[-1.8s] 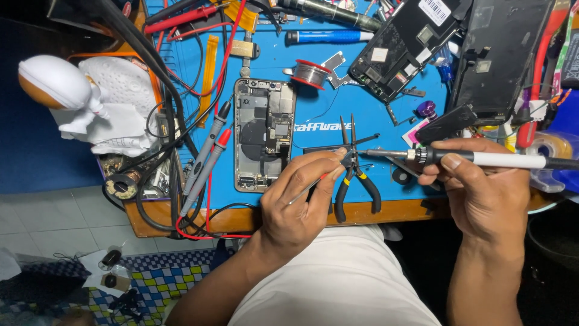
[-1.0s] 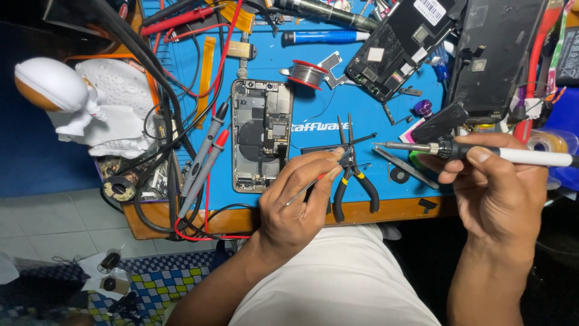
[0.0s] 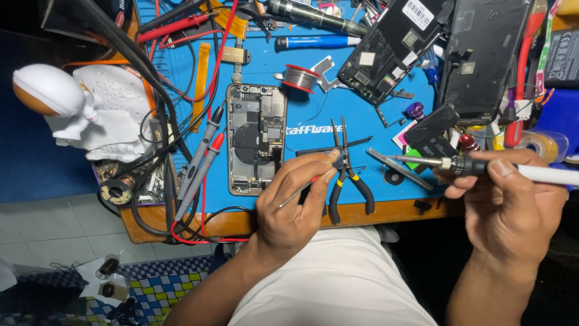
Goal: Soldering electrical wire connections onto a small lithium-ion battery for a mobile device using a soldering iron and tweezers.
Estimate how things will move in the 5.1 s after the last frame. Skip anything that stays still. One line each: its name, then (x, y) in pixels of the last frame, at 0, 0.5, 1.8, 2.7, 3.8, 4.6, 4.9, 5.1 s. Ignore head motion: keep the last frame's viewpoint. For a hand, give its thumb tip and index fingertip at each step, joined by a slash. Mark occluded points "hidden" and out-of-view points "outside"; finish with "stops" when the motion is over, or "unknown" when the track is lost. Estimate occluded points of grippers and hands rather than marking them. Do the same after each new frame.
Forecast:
white and black soldering iron: (489, 168) (459, 163) (455, 159) (504, 167) (507, 170) (464, 176) (460, 173) (458, 172)
metal tweezers with red band: (306, 186) (308, 203) (293, 200) (330, 190) (345, 195) (304, 177) (298, 169) (298, 169)
black lithium-ion phone battery: (318, 155) (317, 156) (316, 154) (329, 177) (337, 176) (327, 198) (323, 194) (322, 193)
left hand: (332, 173)/(329, 164) (333, 182)/(329, 173) (324, 182)/(317, 173) (331, 190)/(343, 172) (346, 188)/(358, 171) (325, 182)/(317, 169) (314, 174)/(306, 163) (316, 173)/(307, 162)
right hand: (496, 165)/(481, 159) (458, 166)/(447, 151) (447, 155)/(435, 149) (518, 174)/(510, 150) (512, 177)/(507, 151) (465, 169)/(446, 163) (459, 165)/(443, 162) (457, 165)/(441, 161)

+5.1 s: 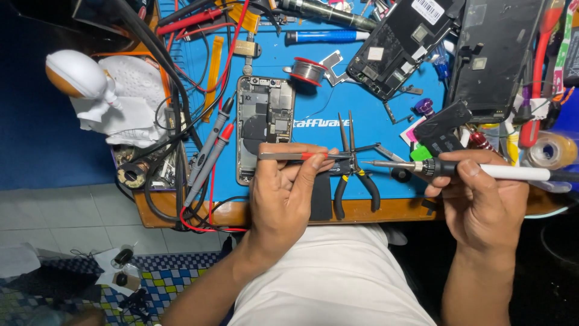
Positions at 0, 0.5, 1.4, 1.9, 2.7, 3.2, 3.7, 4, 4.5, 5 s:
white and black soldering iron: (466, 169) (465, 168) (462, 167) (460, 164) (459, 168) (464, 165) (462, 162) (463, 161) (465, 159) (475, 148)
metal tweezers with red band: (301, 157) (303, 159) (309, 162) (315, 166) (314, 165) (315, 166) (315, 166) stops
left hand: (319, 162)/(311, 150) (319, 163)/(311, 152) (325, 166)/(315, 156) (332, 170)/(321, 158) (330, 169)/(321, 158) (333, 170)/(324, 158) (333, 169)/(322, 158) (334, 170)/(323, 157) (336, 172)/(324, 162) (336, 172)/(324, 163)
right hand: (465, 162)/(449, 158) (463, 161)/(449, 158) (456, 158)/(442, 154) (450, 153)/(439, 151) (444, 164)/(438, 152) (445, 163)/(442, 149) (447, 159)/(441, 145) (446, 157)/(442, 144) (445, 155)/(440, 142) (460, 142)/(452, 135)

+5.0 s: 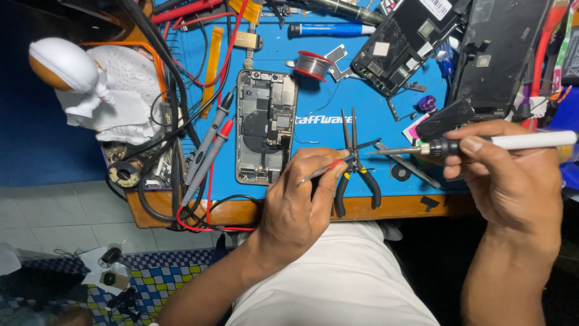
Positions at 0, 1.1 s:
white and black soldering iron: (478, 145) (478, 171)
right hand: (463, 139)/(454, 132) (471, 174)/(466, 149)

